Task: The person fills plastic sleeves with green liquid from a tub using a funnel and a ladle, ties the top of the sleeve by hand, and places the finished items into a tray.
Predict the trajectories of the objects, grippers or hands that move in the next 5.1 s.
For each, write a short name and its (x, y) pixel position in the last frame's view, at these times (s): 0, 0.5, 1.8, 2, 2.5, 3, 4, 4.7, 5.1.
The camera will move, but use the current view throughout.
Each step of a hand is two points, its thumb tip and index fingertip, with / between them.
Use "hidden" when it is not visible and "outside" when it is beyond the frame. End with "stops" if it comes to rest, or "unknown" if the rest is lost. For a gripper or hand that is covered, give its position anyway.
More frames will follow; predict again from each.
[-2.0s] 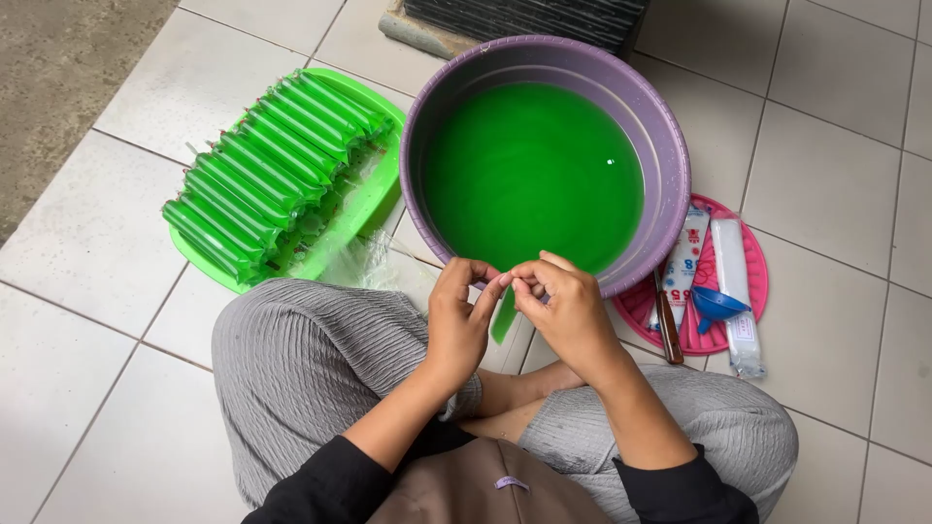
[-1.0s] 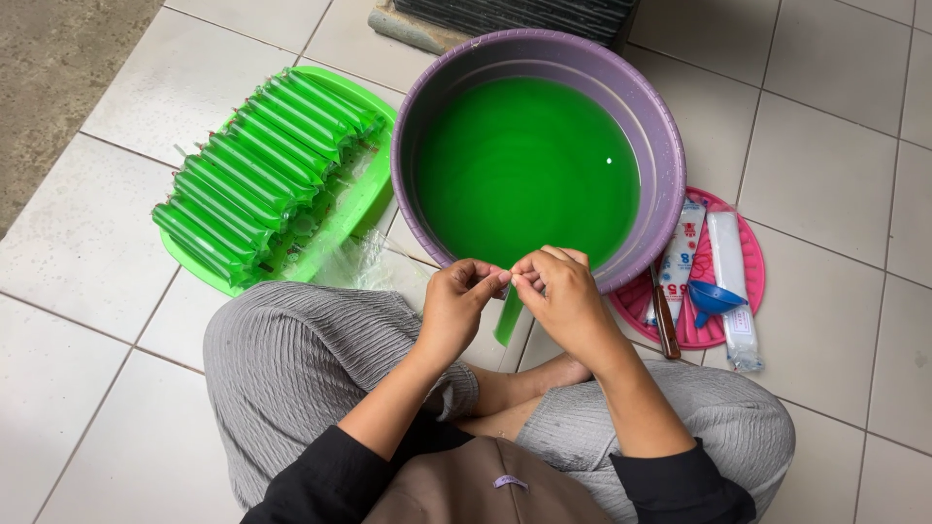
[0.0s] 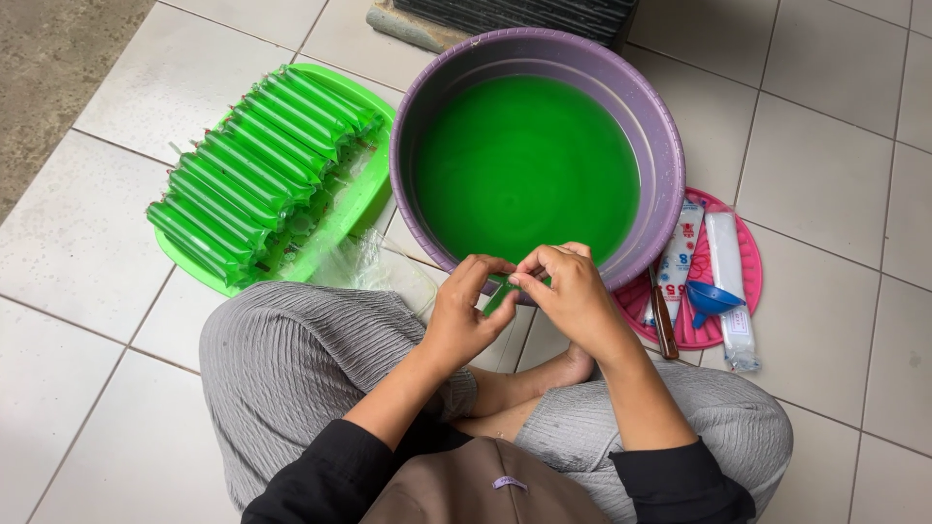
filled green plastic sleeve: (497, 298) (495, 322) (495, 274) (461, 279) (394, 220) (257, 144) hidden hidden hidden
left hand: (517, 291)/(515, 272) (521, 288)/(502, 273) (506, 278)/(494, 255) (449, 236)/(445, 214) (408, 220)/(408, 226) (281, 162)/(272, 150) (356, 205)/(352, 204) (385, 268)/(390, 263) (354, 244)/(361, 249)
right hand: (515, 278)/(519, 276) (507, 277)/(510, 275) (511, 245)/(514, 245) (480, 281)/(498, 245) (450, 305)/(451, 277) (464, 283)/(462, 276) (489, 267)/(491, 262) (495, 275)/(498, 271) (487, 286)/(484, 281)

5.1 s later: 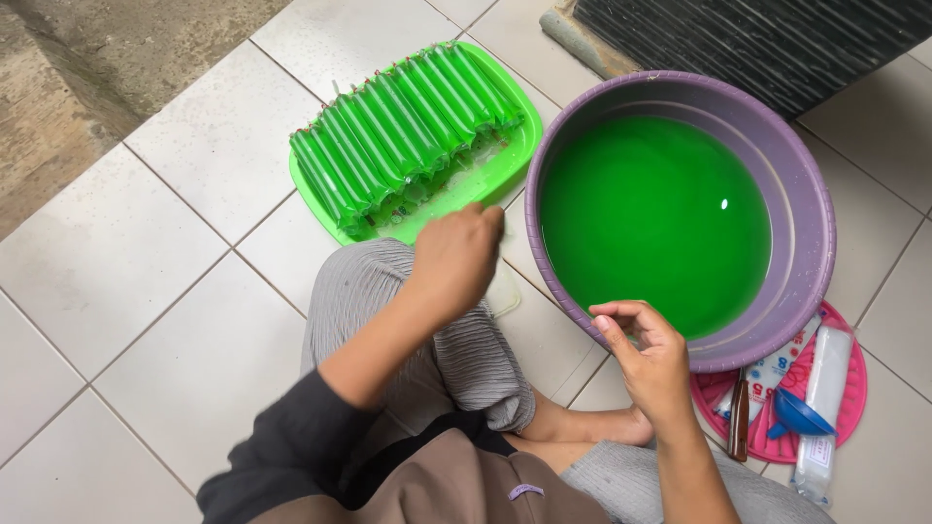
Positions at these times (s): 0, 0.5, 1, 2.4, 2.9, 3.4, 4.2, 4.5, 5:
clear plastic sleeve: (495, 255) (603, 320) (657, 322) (623, 318) (615, 294) (628, 293) (627, 271) (622, 272) (632, 270)
blue plastic funnel: (797, 416) (797, 416) (797, 416) (797, 416) (797, 416) (795, 413) outside (737, 220) (707, 240)
left hand: (485, 233)/(488, 240) (595, 324)/(579, 320) (578, 358)/(573, 348) (638, 309)/(643, 297) (623, 277)/(616, 273) (636, 278)/(631, 273) (653, 242)/(651, 239) (635, 258)/(631, 252) (638, 260)/(637, 256)
right hand: (600, 319)/(599, 313) (627, 320)/(624, 301) (751, 304)/(750, 292) (617, 315)/(627, 315) (802, 328)/(828, 331) (800, 421)/(838, 398) outside (737, 262)/(742, 251) (699, 282)/(707, 273)

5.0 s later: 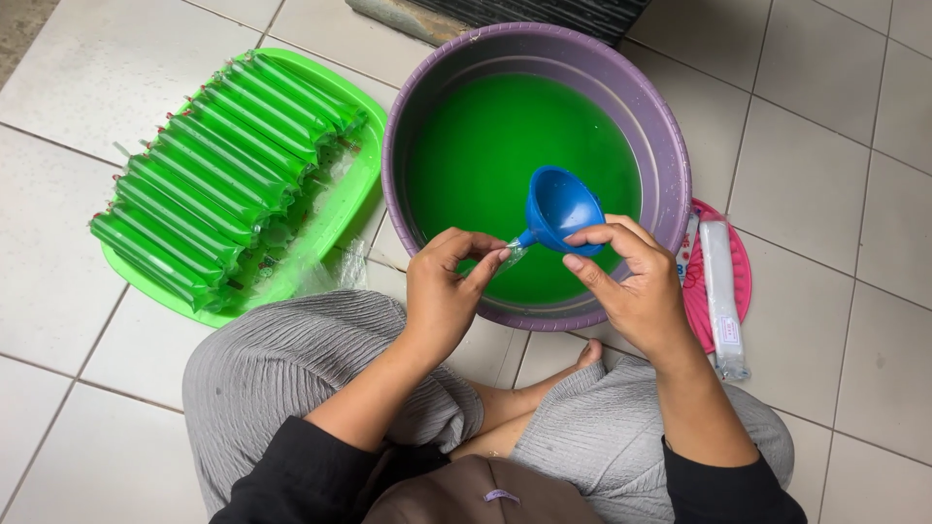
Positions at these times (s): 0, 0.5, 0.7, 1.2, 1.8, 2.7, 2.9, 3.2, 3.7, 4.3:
clear plastic sleeve: (504, 262) (504, 255) (503, 258) (501, 267) hidden hidden hidden (623, 347) (561, 286) (487, 290)
blue plastic funnel: (561, 211) (586, 198) (568, 207) (550, 220) (566, 251) (652, 247) (678, 246) (724, 244) (557, 165) (474, 182)
metal ladle with wooden handle: (659, 335) (659, 335) (659, 335) (659, 335) (659, 335) (659, 335) (659, 335) (659, 335) (703, 322) (879, 315)
left hand: (506, 250)/(504, 246) (501, 243)/(496, 241) (504, 245)/(499, 242) (505, 247)/(500, 244) (545, 289)/(529, 267) unknown
right hand: (567, 255)/(572, 243) (595, 242)/(598, 233) (576, 251)/(581, 240) (553, 264)/(561, 254) (614, 345)/(692, 264) (638, 398)/(628, 353) (623, 357)/(630, 351) (678, 349)/(682, 338) (705, 340)/(700, 343) (918, 365)/(885, 335)

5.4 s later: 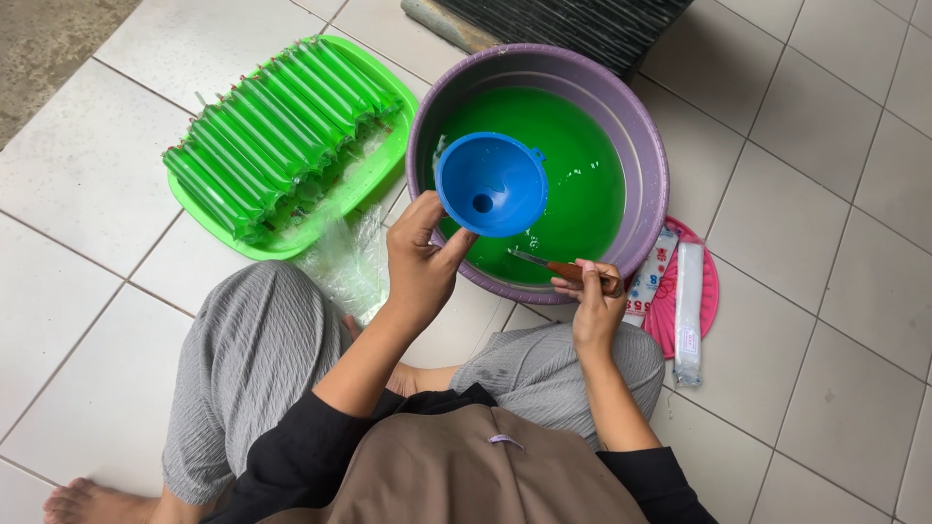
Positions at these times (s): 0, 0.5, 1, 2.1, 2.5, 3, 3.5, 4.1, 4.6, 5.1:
clear plastic sleeve: hidden hidden hidden hidden hidden (487, 210) (478, 205) (470, 220) hidden hidden
blue plastic funnel: (491, 185) (492, 184) (482, 173) (524, 166) (523, 156) (512, 134) (503, 118) (492, 134) stops
metal ladle with wooden handle: (553, 266) (567, 264) (603, 242) (703, 208) (708, 222) (652, 270) (666, 242) (522, 256) (537, 265) (535, 265)
left hand: (484, 217)/(475, 203) (484, 209)/(479, 195) (483, 204)/(471, 198) (516, 195)/(503, 183) (520, 186)/(508, 171) (507, 168)/(497, 150) (496, 161)/(485, 145) (484, 176)/(474, 161) (479, 181)/(470, 168) (485, 183)/(476, 170)
right hand: (590, 266)/(578, 265) (620, 276)/(604, 272) (680, 259)/(655, 256) (896, 254)/(806, 242) (861, 320)/(815, 282) (668, 415)/(688, 361) (687, 342)/(680, 297) (521, 293)/(518, 284) (562, 274)/(551, 276) (537, 289)/(536, 287)

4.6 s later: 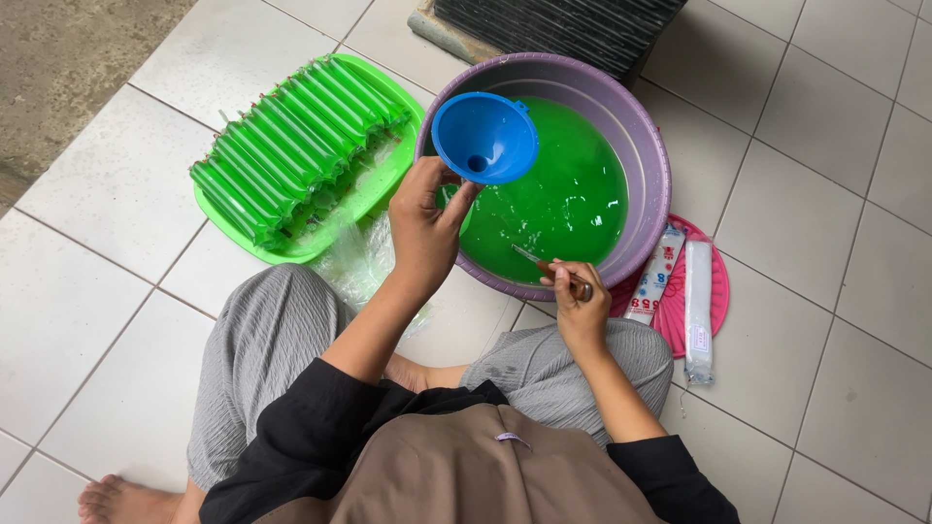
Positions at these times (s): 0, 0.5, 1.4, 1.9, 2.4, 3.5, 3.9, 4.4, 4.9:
blue plastic funnel: (485, 138) (489, 139) (494, 137) (498, 149) (515, 147) (514, 138) (507, 136) (506, 115) (498, 114)
metal ladle with wooden handle: (540, 263) (538, 263) (577, 264) (669, 218) (740, 162) (712, 189) (695, 201) (676, 236) (554, 263)
left hand: (476, 178)/(468, 166) (482, 180)/(473, 168) (485, 178)/(474, 164) (489, 189)/(480, 180) (505, 191)/(492, 177) (511, 170)/(496, 156) (507, 168)/(496, 149) (503, 161)/(495, 153) (499, 156)/(486, 144)
right hand: (564, 270)/(554, 274) (540, 286)/(539, 285) (622, 277)/(607, 274) (793, 222)/(746, 231) outside/(870, 183) (898, 255)/(830, 243) (822, 304)/(786, 260) (672, 388)/(686, 350) (568, 292)/(564, 286)

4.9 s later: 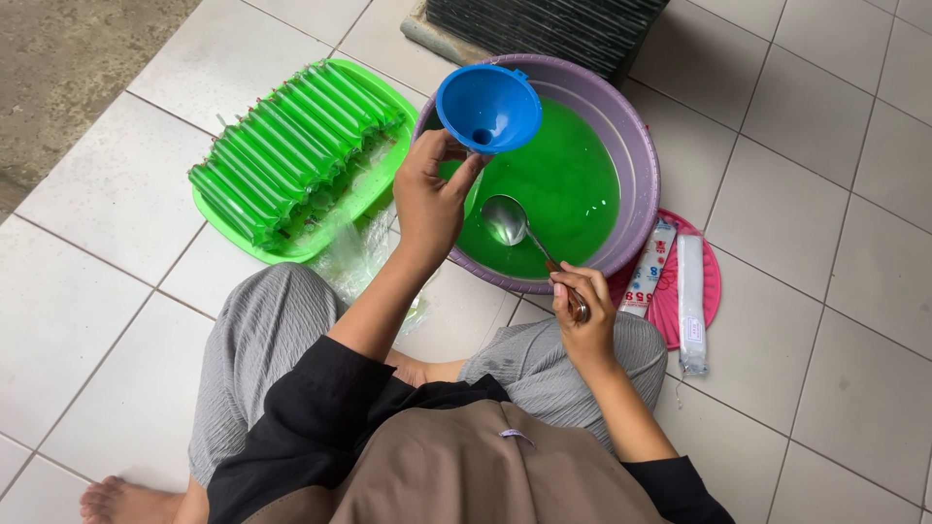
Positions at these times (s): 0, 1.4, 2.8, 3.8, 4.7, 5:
blue plastic funnel: (488, 109) (507, 114) (509, 114) (492, 115) (488, 128) (490, 135)
metal ladle with wooden handle: (546, 256) (734, 117) (727, 120) (613, 222) (699, 299) (670, 316)
left hand: (490, 150)/(477, 139) (502, 158)/(491, 145) (507, 153)/(498, 139) (493, 158)/(480, 147) (498, 166)/(480, 163) (499, 170)/(481, 168)
right hand: (561, 284)/(557, 279) outside/(866, 116) outside/(866, 130) (663, 242)/(650, 238) (751, 354)/(739, 343) (685, 361)/(669, 364)

